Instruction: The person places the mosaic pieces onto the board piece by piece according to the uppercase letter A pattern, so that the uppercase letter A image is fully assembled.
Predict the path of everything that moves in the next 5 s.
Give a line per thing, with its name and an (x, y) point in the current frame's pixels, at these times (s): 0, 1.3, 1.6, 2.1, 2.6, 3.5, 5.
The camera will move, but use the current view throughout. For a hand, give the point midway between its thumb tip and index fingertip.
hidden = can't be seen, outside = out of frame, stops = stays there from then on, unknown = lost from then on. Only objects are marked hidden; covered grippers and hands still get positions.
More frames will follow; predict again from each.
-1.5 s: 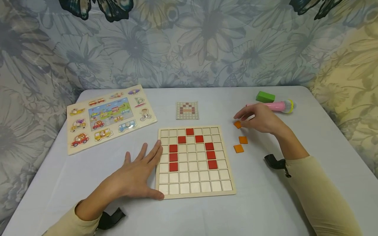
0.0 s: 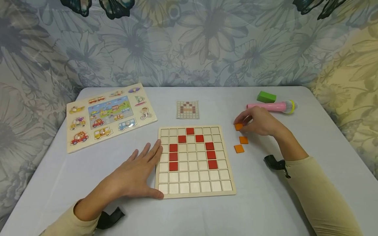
orange square tile: (239, 127) (216, 137) (207, 142) (194, 152) (187, 155) (184, 156) (183, 157)
right hand: (244, 127) (221, 138) (212, 144) (199, 155) (193, 158) (188, 159) (204, 149)

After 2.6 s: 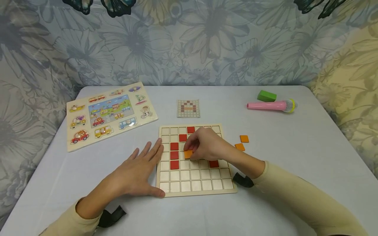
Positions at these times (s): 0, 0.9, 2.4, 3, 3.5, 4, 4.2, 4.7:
right hand: (194, 157) (189, 157) (205, 148) (236, 137) (249, 135) (250, 139) stops

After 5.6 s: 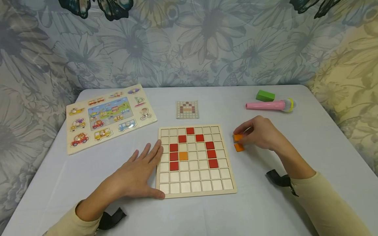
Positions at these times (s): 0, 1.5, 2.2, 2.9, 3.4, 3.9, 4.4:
orange square tile: (238, 138) (199, 152) (194, 154) stops
right hand: (241, 139) (205, 155) (200, 157) (198, 158) (199, 155) (223, 146) (241, 146)

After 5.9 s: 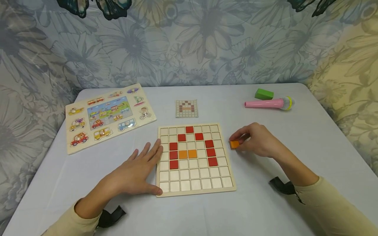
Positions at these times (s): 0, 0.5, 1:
orange square tile: (234, 144) (225, 144) (216, 148)
right hand: (240, 145) (230, 147) (220, 150)

